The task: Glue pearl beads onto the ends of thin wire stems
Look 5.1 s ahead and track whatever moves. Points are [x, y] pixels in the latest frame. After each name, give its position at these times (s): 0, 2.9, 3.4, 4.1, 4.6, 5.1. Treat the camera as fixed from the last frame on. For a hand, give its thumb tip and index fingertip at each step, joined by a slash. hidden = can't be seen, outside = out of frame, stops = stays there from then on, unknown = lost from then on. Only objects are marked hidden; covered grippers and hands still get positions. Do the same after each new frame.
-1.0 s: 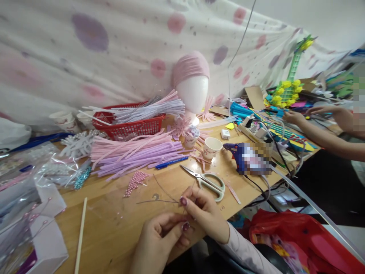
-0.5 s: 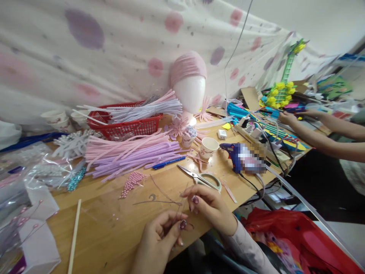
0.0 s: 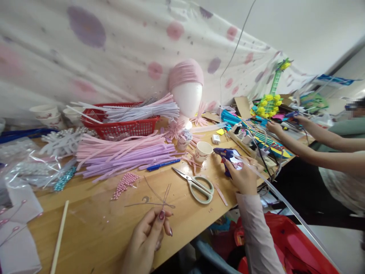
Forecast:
blue hot glue gun: [229, 158] [191, 211] [187, 214] [180, 219] stops
thin bent wire stem: [165, 202] [141, 209] [140, 210] stops
left hand: [166, 209]/[170, 214] [126, 225]/[134, 218] [125, 222]/[134, 217] [122, 225]/[132, 218] stops
right hand: [225, 158]/[230, 158] [194, 212]/[189, 216] unknown

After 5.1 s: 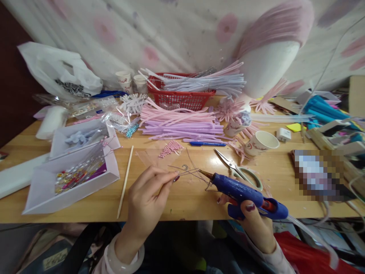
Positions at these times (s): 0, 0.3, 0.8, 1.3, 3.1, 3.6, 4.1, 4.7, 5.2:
blue hot glue gun: [245, 197] [242, 199] [241, 199] [246, 200] [237, 205] [277, 175] [296, 161] [285, 158] [285, 158]
thin bent wire stem: [185, 174] [181, 173] [180, 172] [182, 174] [177, 173] [193, 188] [192, 175] [196, 168] [193, 173]
left hand: [170, 178]/[180, 176] [164, 174]/[175, 173] [163, 174]/[174, 172] [164, 175]/[175, 174] [160, 173]/[171, 174] [176, 188]/[185, 191] [194, 182]/[191, 178] [196, 174]/[193, 173] [168, 174]/[169, 165]
right hand: [242, 200]/[223, 205] [238, 201]/[222, 206] [239, 204]/[222, 209] [244, 207]/[222, 206] [238, 215]/[220, 214] unknown

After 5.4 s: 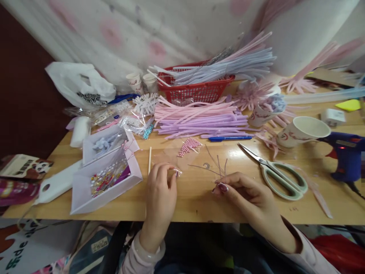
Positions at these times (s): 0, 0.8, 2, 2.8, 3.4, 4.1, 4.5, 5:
thin bent wire stem: [222, 175] [224, 175] [226, 179] [234, 184] [235, 186] [237, 187] [236, 186] [236, 184]
pink pearl bead: hidden hidden hidden [201, 171] [200, 171] [204, 170] [202, 169] [194, 164]
left hand: [172, 172]/[175, 169] [170, 174]/[171, 167] [170, 174]/[174, 173] [204, 174]/[197, 172] [205, 176]/[195, 169] [208, 170]/[200, 172] [203, 163]/[203, 170] [188, 170]/[193, 160]
right hand: [221, 186]/[218, 187] [225, 186]/[222, 189] [233, 190]/[233, 197] [244, 197]/[243, 205] [247, 199]/[245, 206] [249, 195]/[248, 209] [250, 195]/[247, 208] [247, 196]/[246, 204]

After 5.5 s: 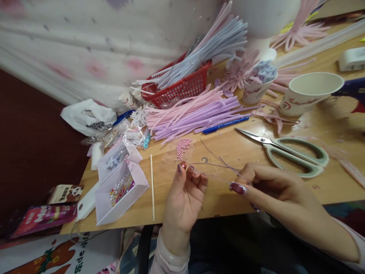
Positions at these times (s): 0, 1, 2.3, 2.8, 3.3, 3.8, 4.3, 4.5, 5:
blue hot glue gun: [355, 91] [355, 91] [355, 91] [355, 91] [355, 91] [355, 91] [355, 91] [355, 91] outside
thin bent wire stem: [220, 177] [221, 179] [221, 176] [221, 176] [221, 174] [216, 175] [218, 182] [202, 177] [207, 173]
pink pearl bead: [184, 165] [186, 166] [190, 167] [193, 169] [194, 169] [176, 176] [176, 176] [176, 176] [187, 161]
left hand: [182, 160]/[182, 164] [187, 164]/[184, 169] [192, 166]/[190, 169] [194, 167]/[191, 169] [194, 169]/[191, 166] [226, 172]/[231, 167] [217, 171]/[222, 171] [205, 171]/[208, 171] [208, 177]/[209, 174]
right hand: [229, 188]/[239, 197] [230, 187]/[241, 198] [229, 186]/[238, 196] [229, 184]/[240, 198] [230, 181]/[239, 195] [227, 184]/[236, 195] [220, 204]/[219, 200] [313, 169]/[317, 179] [363, 92]/outside

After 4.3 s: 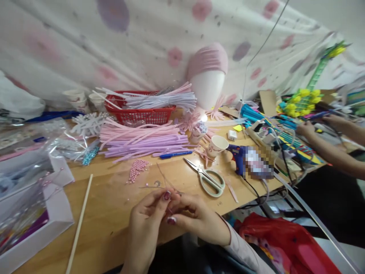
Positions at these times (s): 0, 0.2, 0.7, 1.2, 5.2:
blue hot glue gun: [238, 157] [238, 157] [245, 154] [265, 177] [238, 157]
thin bent wire stem: [168, 202] [155, 198] [159, 194] [152, 191] [164, 201]
pink pearl bead: [128, 199] [127, 200] [142, 182] [142, 179] hidden
left hand: [170, 191]/[172, 192] [159, 192]/[161, 192] [161, 197]/[160, 195] [157, 190]/[161, 189] [165, 193]/[169, 196]
right hand: [168, 223]/[167, 220] [219, 188]/[220, 195] [233, 150]/[238, 153] [241, 181]/[235, 181] [238, 182]/[244, 186]

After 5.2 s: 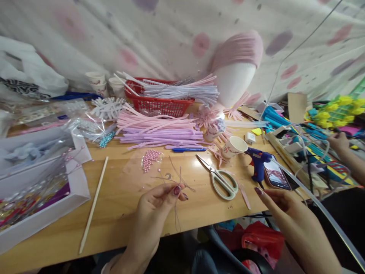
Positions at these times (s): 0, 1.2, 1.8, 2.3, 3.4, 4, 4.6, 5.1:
thin bent wire stem: [177, 195] [184, 189] [185, 189] [185, 188] [172, 193] [166, 217] stops
pink pearl bead: hidden [168, 177] [169, 175] [168, 173] [152, 186] [142, 218] stops
left hand: [180, 187]/[182, 191] [136, 192]/[140, 192] [138, 194]/[142, 183] [140, 192]/[147, 185] [140, 192]/[145, 192] [147, 188]/[141, 185] [148, 183]/[146, 186] [151, 183]/[146, 186]
right hand: [256, 189]/[260, 194] [190, 195]/[187, 198] [191, 195]/[188, 199] [190, 193]/[186, 198] [178, 196]/[175, 201] [174, 212]/[173, 223] [177, 213]/[176, 226] [177, 210]/[175, 223]

